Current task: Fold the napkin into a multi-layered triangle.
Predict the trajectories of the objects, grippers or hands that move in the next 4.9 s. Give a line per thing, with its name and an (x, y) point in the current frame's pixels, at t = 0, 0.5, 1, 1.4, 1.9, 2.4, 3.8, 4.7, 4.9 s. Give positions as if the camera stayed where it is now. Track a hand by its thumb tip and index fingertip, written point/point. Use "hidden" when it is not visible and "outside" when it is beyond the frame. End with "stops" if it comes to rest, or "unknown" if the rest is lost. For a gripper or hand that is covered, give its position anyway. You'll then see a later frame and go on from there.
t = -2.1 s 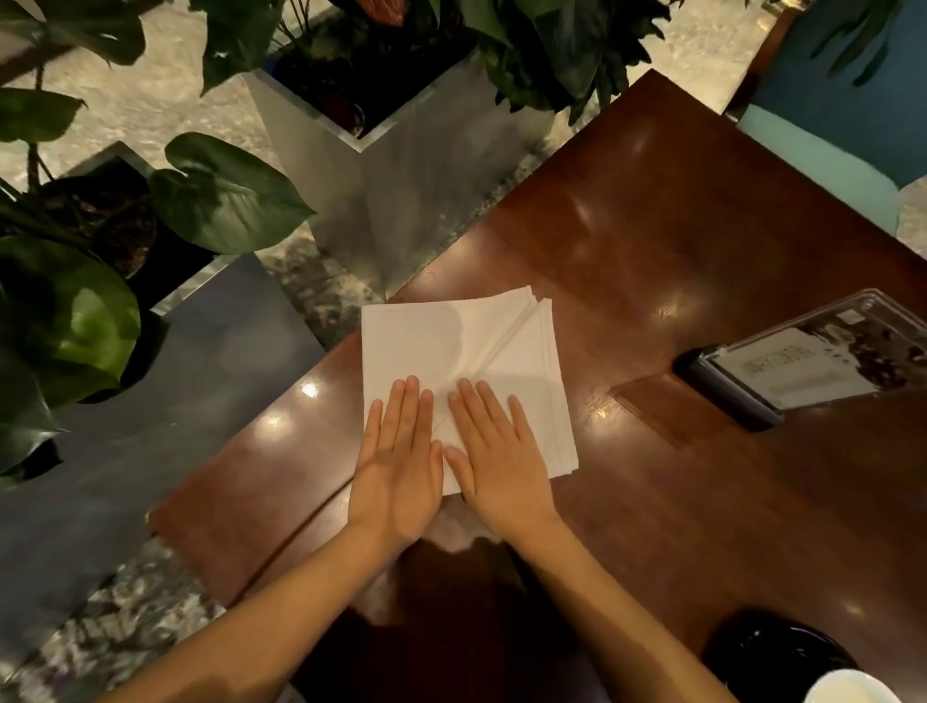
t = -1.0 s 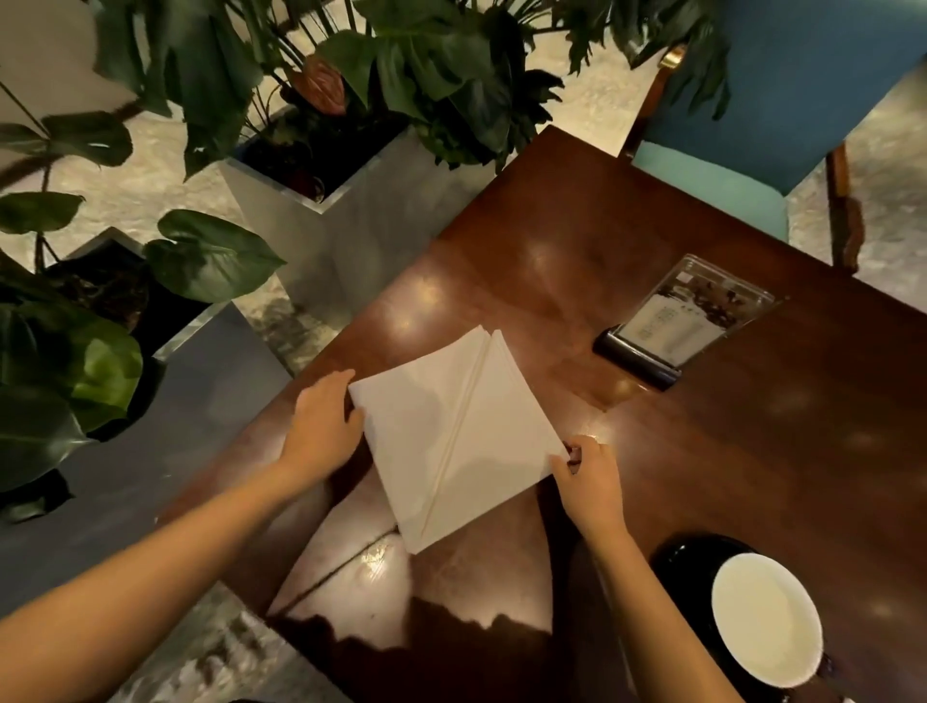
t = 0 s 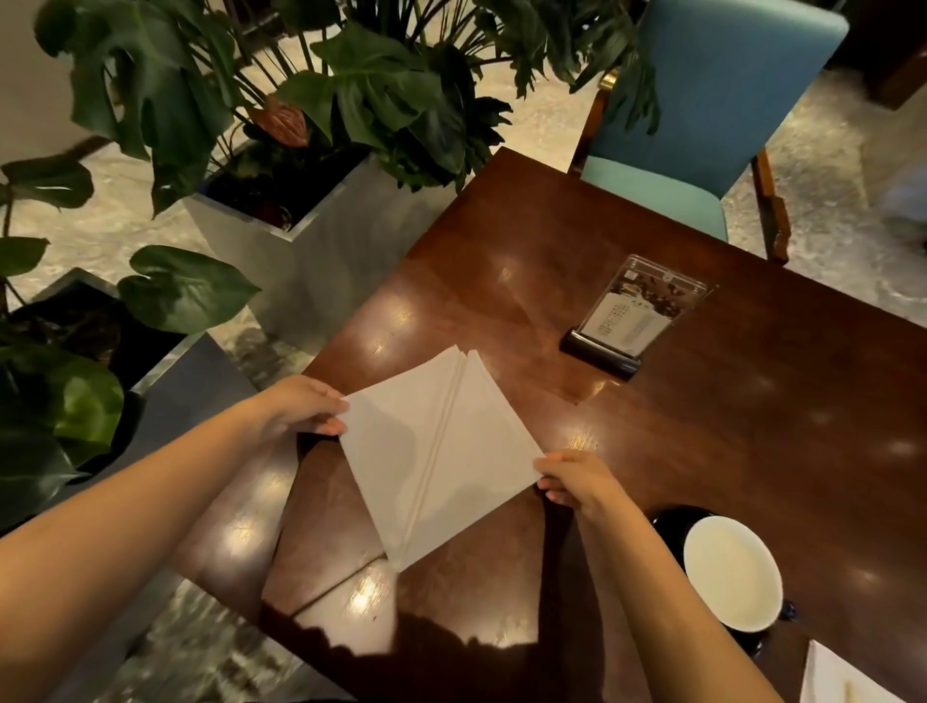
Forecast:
white cloth napkin: (437, 451) (455, 410) (468, 357) (460, 390) (445, 458) (447, 455) (446, 457) (459, 449) (463, 448)
left hand: (347, 407)/(350, 413) (344, 364)/(355, 347) (360, 308)/(369, 302) (350, 378)/(350, 380) (318, 482)/(349, 471) (426, 400)/(435, 398) (444, 409)/(447, 407) (458, 399)/(456, 387) (455, 394)/(455, 394)
right hand: (534, 466)/(536, 466) (568, 403)/(567, 390) (583, 344)/(578, 343) (571, 417)/(573, 414) (552, 517)/(533, 501) (477, 411)/(475, 408) (464, 403)/(462, 402) (429, 497)/(437, 473) (430, 501)/(431, 487)

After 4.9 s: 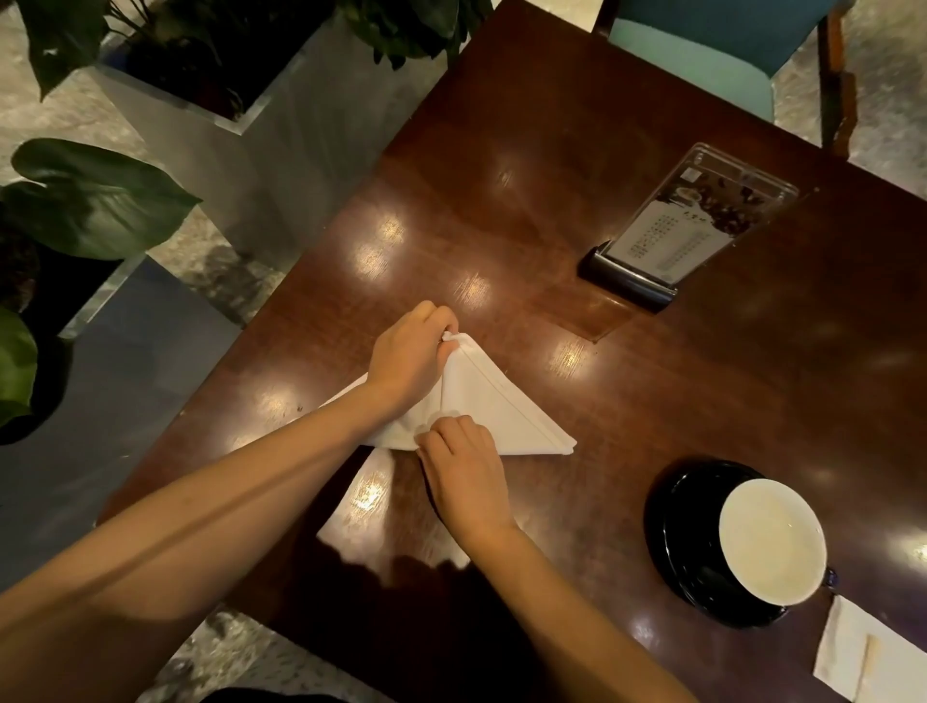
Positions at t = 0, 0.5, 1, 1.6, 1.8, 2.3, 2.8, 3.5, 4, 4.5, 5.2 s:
white cloth napkin: (461, 397) (460, 385) (456, 406) (462, 401) (480, 400) (442, 422) (451, 423) (459, 403) (464, 411) (464, 402) (467, 410)
left hand: (451, 333)/(451, 332) (458, 341)/(444, 341) (427, 348)/(451, 337) (447, 340)/(451, 337) (445, 343)/(448, 341) (430, 339)/(445, 347) (418, 344)/(433, 351) (372, 392)/(416, 360) (364, 399)/(395, 379) (386, 392)/(402, 376) (430, 398)/(425, 403)
right hand: (423, 458)/(424, 444) (435, 459)/(451, 402) (553, 441)/(572, 424) (577, 396)/(573, 393) (592, 355)/(585, 347) (471, 427)/(470, 428) (391, 516)/(403, 497) (501, 476)/(511, 464) (518, 476)/(524, 479) (525, 465)/(528, 460) (527, 461)/(530, 458)

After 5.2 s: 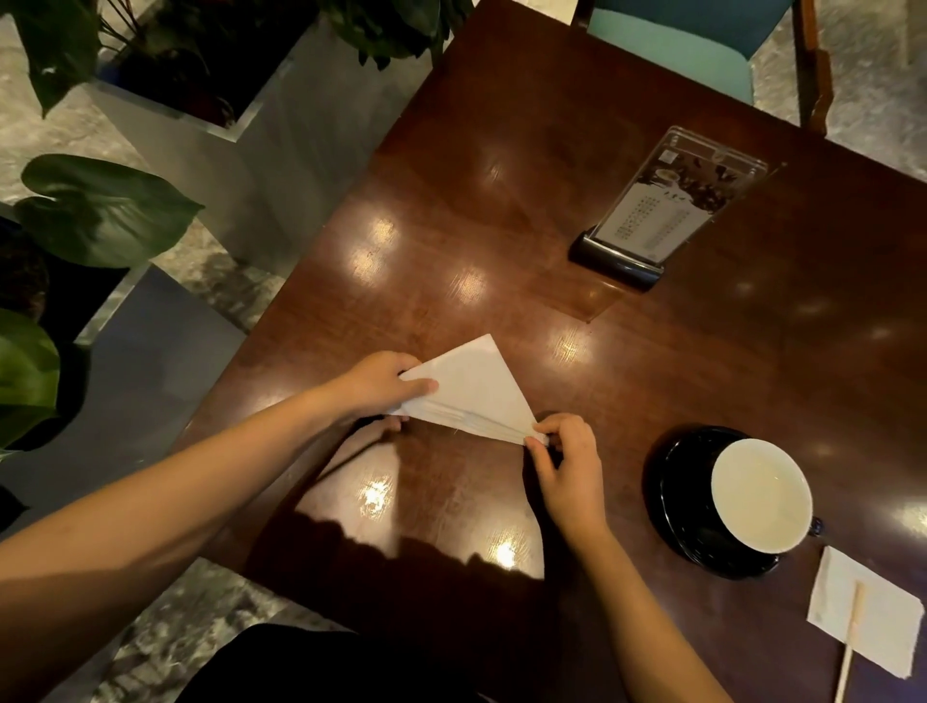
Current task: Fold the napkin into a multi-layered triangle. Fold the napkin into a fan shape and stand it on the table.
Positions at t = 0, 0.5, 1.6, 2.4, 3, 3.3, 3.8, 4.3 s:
white cloth napkin: (471, 391) (466, 393) (450, 411) (444, 410) (447, 420) (460, 418) (546, 400) (570, 430)
left hand: (435, 382)/(430, 388) (427, 394)/(422, 389) (464, 349)/(459, 367) (439, 430)/(422, 379) (414, 394)/(400, 353) (480, 391)/(462, 395) (512, 396)/(495, 405) (496, 354)/(502, 355)
right hand: (530, 436)/(533, 434) (499, 404)/(489, 395) (528, 407)/(519, 407) (452, 417)/(451, 367) (497, 406)/(496, 362) (508, 409)/(508, 364) (577, 411)/(569, 427) (596, 453)/(594, 472)

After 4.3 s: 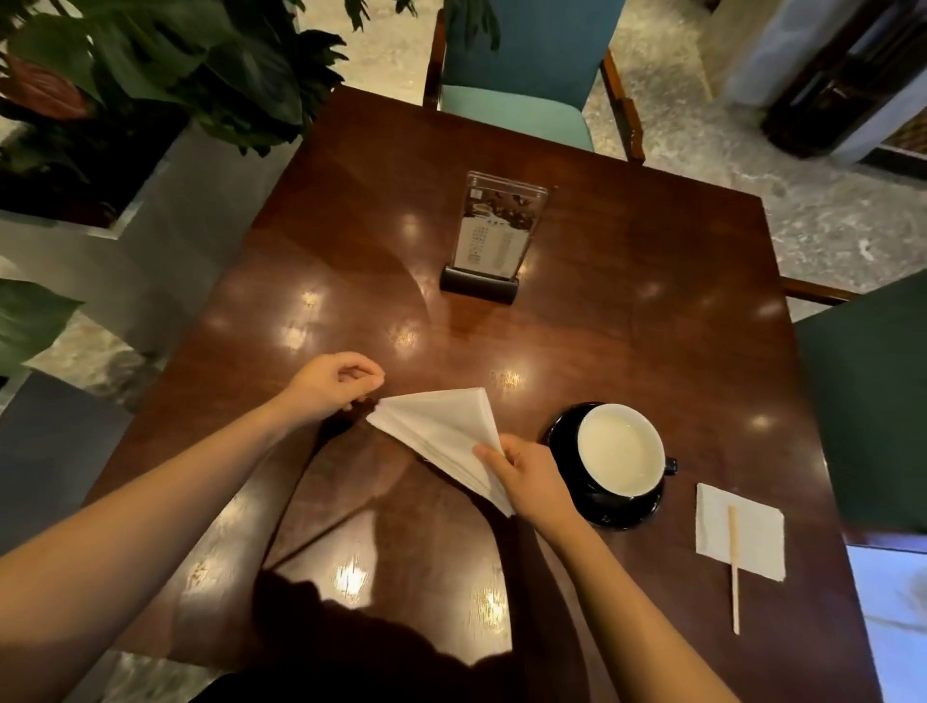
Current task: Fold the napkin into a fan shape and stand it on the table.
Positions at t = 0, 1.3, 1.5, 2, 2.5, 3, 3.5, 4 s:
white cloth napkin: (453, 432) (481, 420) (481, 422) (481, 423) (481, 419) (482, 416) (486, 417) (478, 419)
left hand: (379, 380)/(384, 380) (463, 480)/(458, 465) (467, 486)/(460, 477) (470, 497)/(462, 478) (468, 490)/(459, 485) (467, 490)/(455, 492) (468, 495)/(456, 496) (474, 503)/(463, 505)
right hand: (477, 446)/(483, 465) (511, 387)/(504, 375) (506, 386)/(500, 383) (515, 386)/(510, 377) (522, 375)/(516, 379) (529, 376)/(523, 369) (473, 337)/(486, 358) (453, 341)/(458, 341)

